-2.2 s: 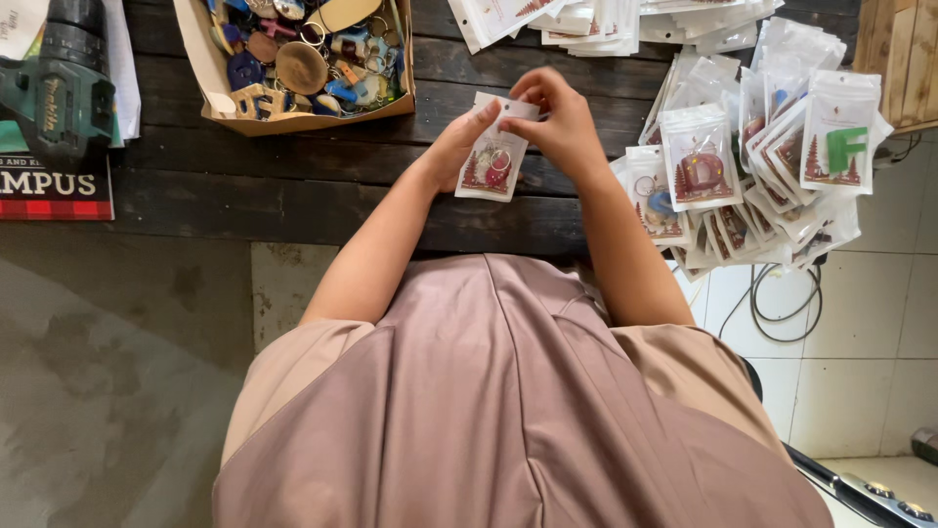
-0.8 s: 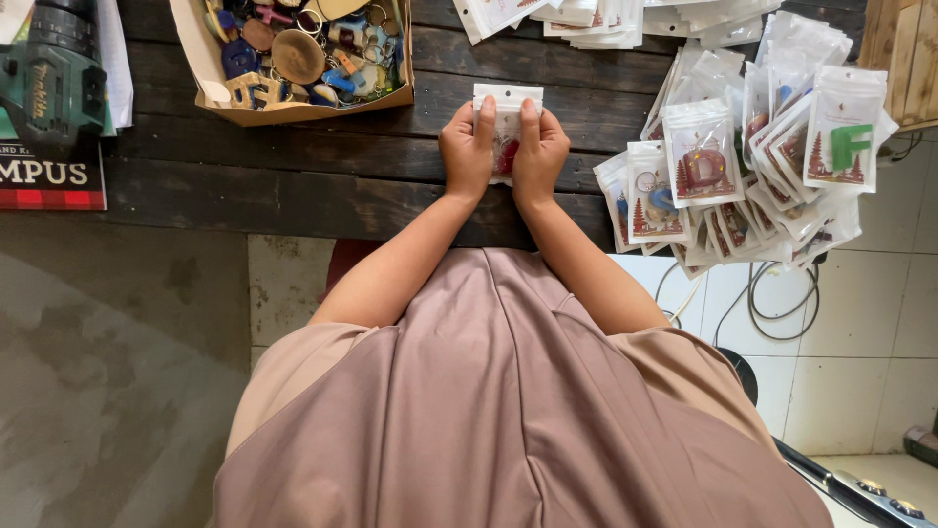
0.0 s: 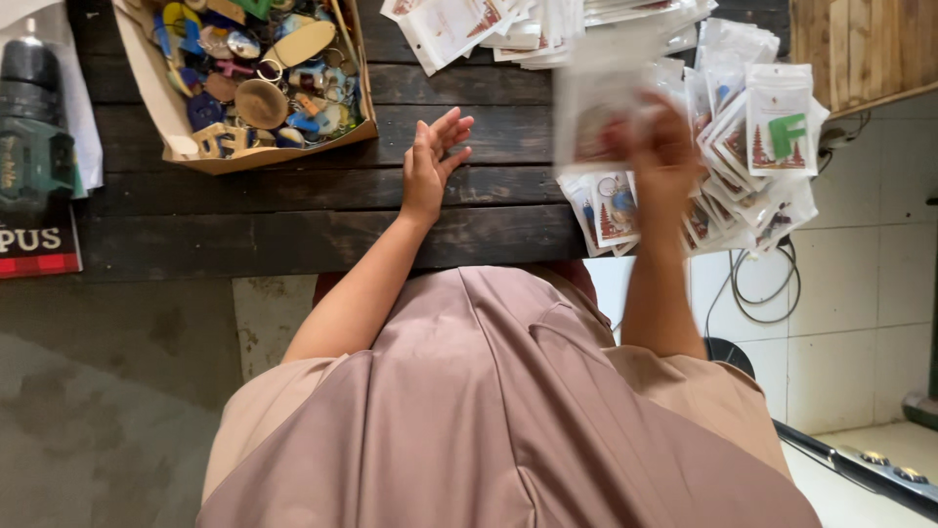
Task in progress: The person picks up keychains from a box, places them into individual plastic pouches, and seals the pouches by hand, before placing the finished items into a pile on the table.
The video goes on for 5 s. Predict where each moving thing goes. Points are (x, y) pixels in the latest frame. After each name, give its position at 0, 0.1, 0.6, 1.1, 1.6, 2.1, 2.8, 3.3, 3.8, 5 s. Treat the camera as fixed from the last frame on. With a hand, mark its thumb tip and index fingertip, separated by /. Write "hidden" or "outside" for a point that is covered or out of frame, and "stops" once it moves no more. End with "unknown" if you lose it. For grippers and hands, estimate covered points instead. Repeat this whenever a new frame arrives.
plastic pouch with red keychain: (604, 103) (765, 81) (794, 118) (803, 113) (804, 128) (793, 141) stops
white tree-print plastic pouch: hidden hidden hidden hidden hidden hidden (482, 37) (467, 158) (458, 181) (452, 193)
left hand: (419, 126)/(457, 113) (424, 129)/(463, 118) (444, 135)/(477, 135) (447, 137)/(478, 139) (447, 138)/(478, 140) (445, 135)/(476, 136) (453, 61)/(459, 43) (422, 128)/(398, 81) (404, 116)/(494, 136) (424, 114)/(484, 167)
right hand: (624, 125)/(640, 104) (780, 96)/(812, 81) (813, 126)/(833, 109) (822, 131)/(843, 114) (829, 140)/(839, 132) (824, 154)/(837, 136) (729, 147)/(724, 144) (477, 161)/(489, 112) (458, 152)/(451, 107) (460, 153)/(463, 147)

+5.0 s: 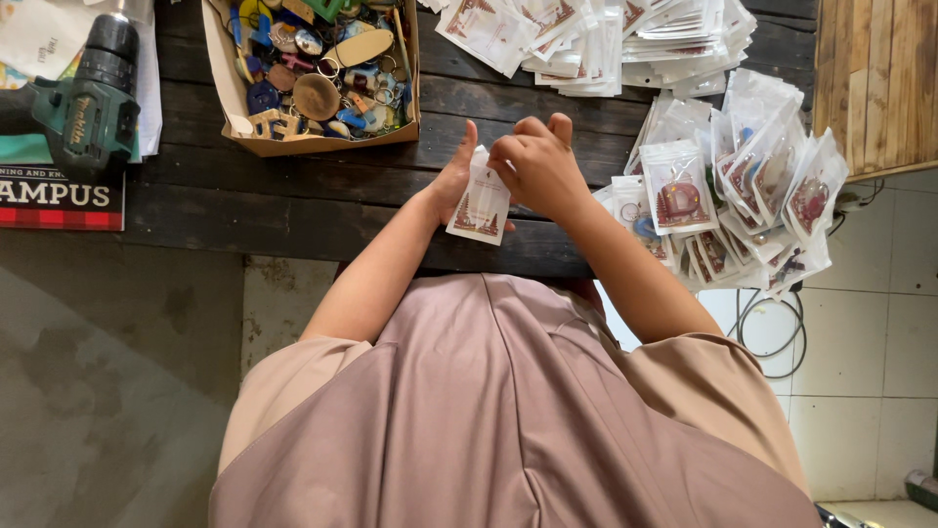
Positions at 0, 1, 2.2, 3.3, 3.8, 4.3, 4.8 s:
white tree-print plastic pouch: (482, 198) (490, 168) (494, 171) (483, 179) stops
blue and wood blocky letter keychain: hidden hidden (363, 60) (523, 107) (508, 125) (509, 119) (504, 126)
left hand: (466, 121)/(516, 177) (457, 100)/(534, 148) (445, 72)/(514, 121) (449, 110)/(527, 163) (462, 113)/(530, 171) stops
right hand: (494, 162)/(499, 157) (500, 107)/(502, 108) (396, 68)/(362, 49) (540, 103)/(533, 89) (520, 123)/(516, 113) (524, 118)/(521, 109) (517, 125)/(516, 117)

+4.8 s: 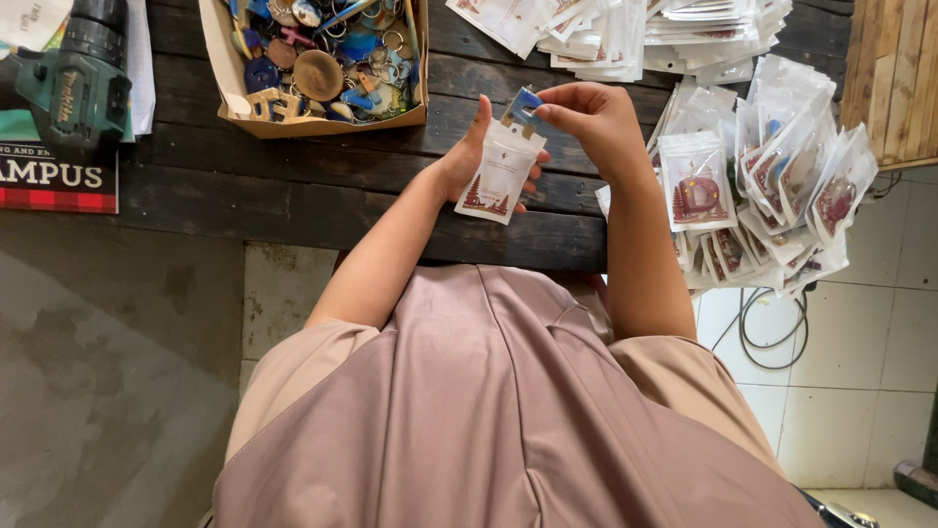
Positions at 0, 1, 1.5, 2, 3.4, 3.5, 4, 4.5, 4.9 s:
blue and wood blocky letter keychain: (522, 111) (513, 123) (514, 135) (508, 150) (500, 176) stops
right hand: (536, 111)/(535, 102) (528, 119)/(525, 113) (528, 132)/(529, 129) (520, 141)/(522, 143) (522, 126)/(511, 117) (526, 127)/(520, 115) (520, 131)/(512, 120) (515, 143)/(514, 142) (511, 103)/(512, 155)

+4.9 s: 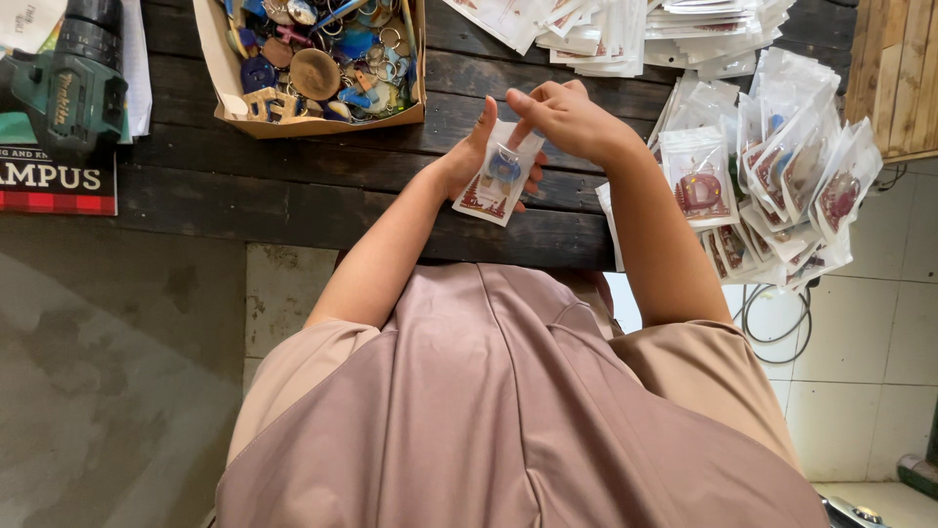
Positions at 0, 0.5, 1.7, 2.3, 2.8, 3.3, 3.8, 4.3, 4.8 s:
white tree-print plastic pouch: (495, 173) (496, 174) (501, 151) (501, 143) (501, 145) (503, 143) (499, 143) (826, 42) outside
blue and wood blocky letter keychain: (501, 173) (495, 189) (496, 170) (501, 163) (500, 164) (499, 164) (498, 161) (824, 45) (849, 13)
left hand: (486, 99)/(543, 162) (485, 100)/(544, 165) (495, 102)/(506, 123) (499, 114)/(498, 110) (495, 115)/(497, 113) (491, 109)/(500, 126) (475, 99)/(486, 130) (465, 104)/(506, 107) (502, 106)/(526, 119)
right hand: (508, 97)/(510, 150) (495, 89)/(514, 177) (522, 121)/(519, 130) (517, 112)/(509, 114) (509, 115)/(508, 118) (526, 111)/(512, 125) (533, 105)/(518, 123) (858, 36)/outside (859, 2)/outside

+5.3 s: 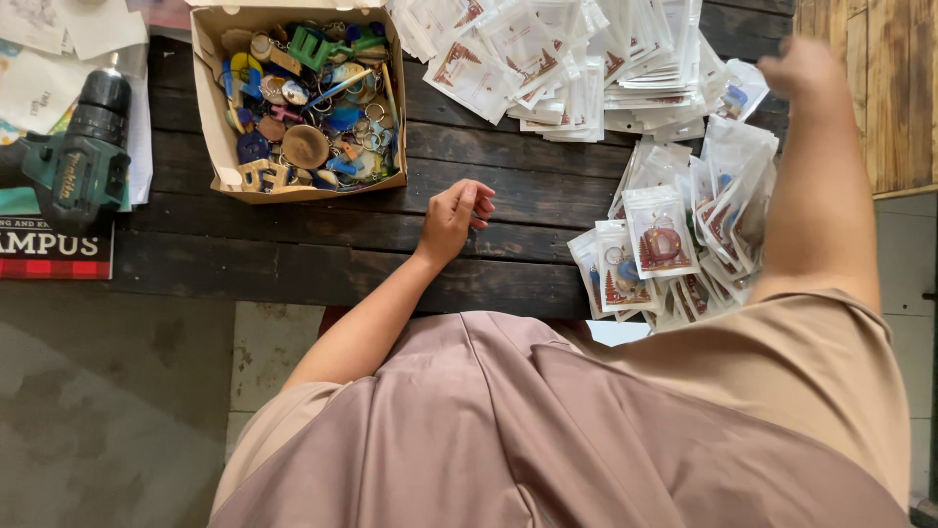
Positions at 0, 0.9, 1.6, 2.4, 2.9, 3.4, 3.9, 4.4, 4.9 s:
white tree-print plastic pouch: (475, 76) (477, 180) (464, 246) (457, 230) (453, 231) (456, 234) stops
left hand: (472, 186)/(492, 198) (415, 171)/(462, 163) (449, 190)/(501, 227) (428, 183)/(495, 209) (439, 189)/(490, 209) (446, 197)/(496, 208) (452, 192)/(506, 218) (450, 184)/(494, 216) (456, 190)/(503, 222)
right hand: (767, 64)/(786, 46) (502, 181)/(509, 144) (483, 223)/(484, 213) (474, 214)/(485, 187) (472, 200)/(473, 198) (472, 220)/(480, 221) (389, 141)/(385, 143) (346, 178)/(331, 164) (363, 155)/(343, 129)

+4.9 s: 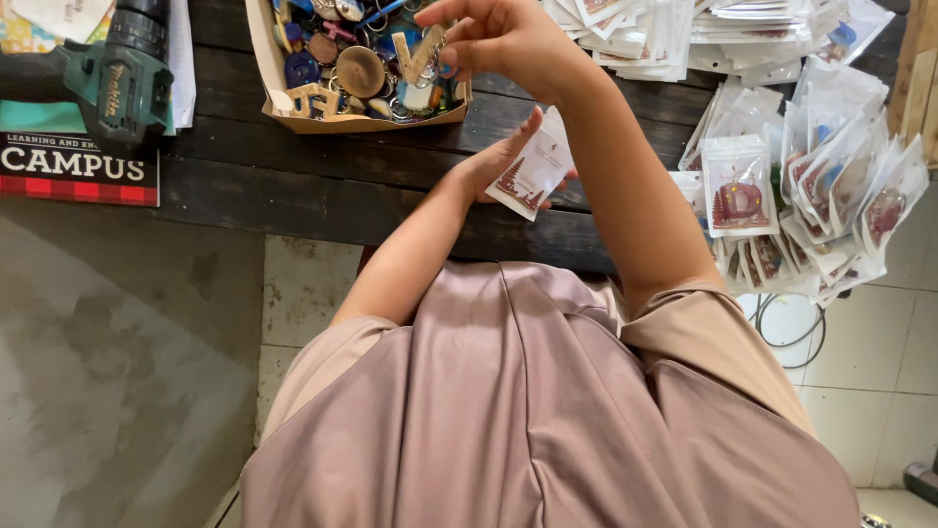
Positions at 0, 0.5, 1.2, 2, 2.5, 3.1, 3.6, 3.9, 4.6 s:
blue and wood V keychain: (418, 56) (603, 31) (624, 109) (606, 110) (577, 115) (571, 129) (560, 134) (556, 148) (540, 171)
left hand: (535, 112)/(577, 155) (531, 112)/(578, 162) (520, 113)/(576, 156) (525, 130)/(575, 158) (526, 125)/(577, 152) (524, 123)/(576, 157) (520, 116)/(575, 153) (525, 123)/(576, 161) (521, 111)/(577, 152)
right hand: (444, 59)/(423, 26) (598, 56)/(608, 36) (641, 100)/(605, 67) (603, 103)/(588, 97) (571, 106)/(575, 118) (575, 123)/(577, 121) (562, 120)/(564, 122) (570, 136)/(569, 132) (565, 77)/(566, 105)

